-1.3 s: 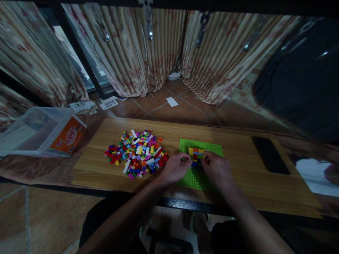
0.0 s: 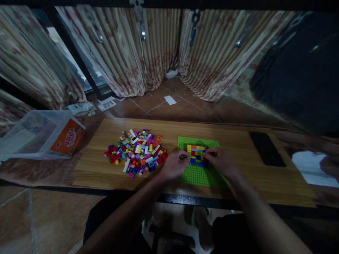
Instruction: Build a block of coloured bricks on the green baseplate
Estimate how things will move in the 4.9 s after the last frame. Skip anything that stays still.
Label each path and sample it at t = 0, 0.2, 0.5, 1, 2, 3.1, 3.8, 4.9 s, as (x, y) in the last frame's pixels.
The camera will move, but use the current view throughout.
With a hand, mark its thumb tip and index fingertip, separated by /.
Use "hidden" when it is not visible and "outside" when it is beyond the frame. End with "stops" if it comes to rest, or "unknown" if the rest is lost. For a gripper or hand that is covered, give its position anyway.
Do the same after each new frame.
red brick: (164, 156) (164, 156) (164, 156) (164, 156) (164, 156) (199, 156) (199, 156) (205, 159)
left hand: (188, 159)/(190, 158) (189, 159)/(190, 158) (189, 159)/(190, 158) (189, 160)/(190, 158) (149, 129)/(150, 129) (167, 138)/(167, 138) (168, 141)/(169, 142) (173, 146)/(174, 146)
right hand: (203, 153)/(204, 156) (204, 155)/(206, 158) (203, 157)/(205, 158) (203, 158)/(205, 159) (170, 163)/(165, 159) (203, 159)/(198, 151) (203, 158)/(198, 153) (202, 162)/(206, 155)

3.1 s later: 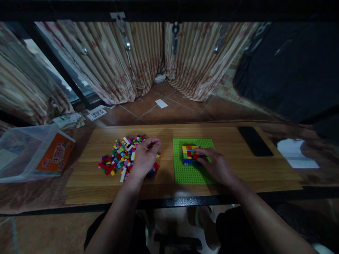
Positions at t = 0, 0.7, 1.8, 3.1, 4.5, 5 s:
red brick: (195, 157) (194, 156) (201, 159) (200, 158) (202, 161) (202, 161)
left hand: (161, 143)/(162, 143) (163, 145)/(164, 146) (168, 150)/(170, 150) (169, 151)/(171, 152) (102, 133)/(108, 134) (99, 136)/(104, 137)
right hand: (198, 159)/(194, 152) (199, 158)/(194, 153) (198, 162)/(201, 154) (199, 156)/(204, 163) (144, 183)/(153, 178) (155, 176)/(158, 171)

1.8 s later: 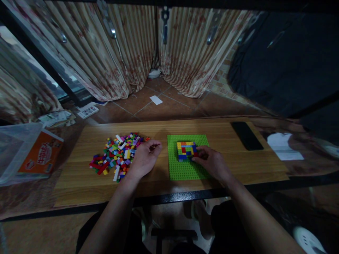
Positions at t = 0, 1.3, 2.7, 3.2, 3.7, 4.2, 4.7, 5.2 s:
small purple brick: hidden hidden hidden hidden (133, 179) (164, 164) (194, 149) (188, 150)
left hand: (162, 147)/(164, 146) (163, 147)/(166, 149) (90, 131)/(96, 132) (86, 134)/(92, 135) (85, 135)/(91, 135) (96, 132)/(102, 133) (152, 143)/(154, 144) (179, 161)/(180, 159)
right hand: (193, 158)/(196, 150) (194, 152)/(199, 159) (139, 181)/(148, 175) (149, 173)/(153, 168) (136, 178)/(132, 174) (135, 173)/(133, 171) (193, 150)/(191, 147) (190, 154)/(187, 153)

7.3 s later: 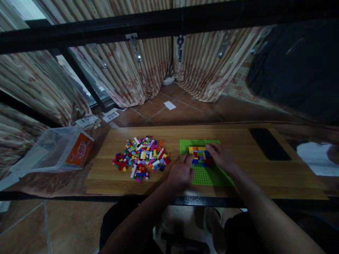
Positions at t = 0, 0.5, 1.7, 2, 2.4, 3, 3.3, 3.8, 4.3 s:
long thin red brick: (116, 163) (116, 163) (116, 163) (116, 163) (117, 159) (142, 151) (156, 147) (188, 163) (208, 148)
left hand: (193, 170)/(194, 156) (190, 162)/(190, 150) (113, 161)/(116, 156) (113, 161)/(116, 157) (119, 164)/(119, 162) (125, 158)/(128, 154) (162, 151)/(162, 149) (186, 161)/(188, 168) (171, 157)/(172, 159)

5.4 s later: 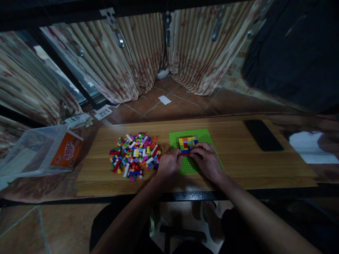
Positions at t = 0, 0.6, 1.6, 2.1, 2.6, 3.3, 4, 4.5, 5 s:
left hand: (181, 157)/(182, 155) (181, 155)/(182, 157) (182, 155)/(182, 158) (182, 154)/(182, 159) (193, 166)/(189, 151) (198, 172)/(190, 155) (191, 165)/(187, 161) (160, 163)/(161, 161) (164, 157)/(167, 155)
right hand: (191, 154)/(189, 154) (192, 153)/(190, 155) (192, 153)/(189, 155) (195, 150)/(192, 150) (201, 142)/(198, 142) (197, 149)/(197, 148) (194, 152)/(198, 152) (196, 147)/(197, 148) (200, 142)/(200, 143)

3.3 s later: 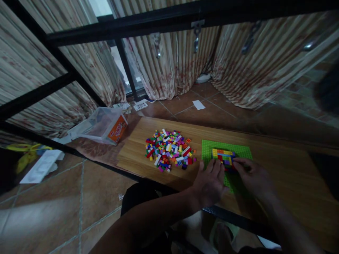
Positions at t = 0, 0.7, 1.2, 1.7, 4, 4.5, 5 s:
small red brick: (190, 161) (190, 161) (191, 161) (196, 155) hidden hidden hidden
small light blue brick: hidden hidden hidden hidden hidden (180, 143) (191, 149)
left hand: (232, 188)/(225, 166) (225, 177)/(220, 172) (191, 163)/(192, 161) (197, 159)/(200, 158) (221, 167)/(225, 165) (223, 168)/(227, 168) (216, 163)/(223, 163)
right hand: (235, 163)/(234, 162) (230, 165)/(234, 166) (236, 161)/(235, 162) (244, 157)/(241, 158) (191, 164)/(185, 159) (178, 143)/(180, 142) (193, 154)/(193, 153)

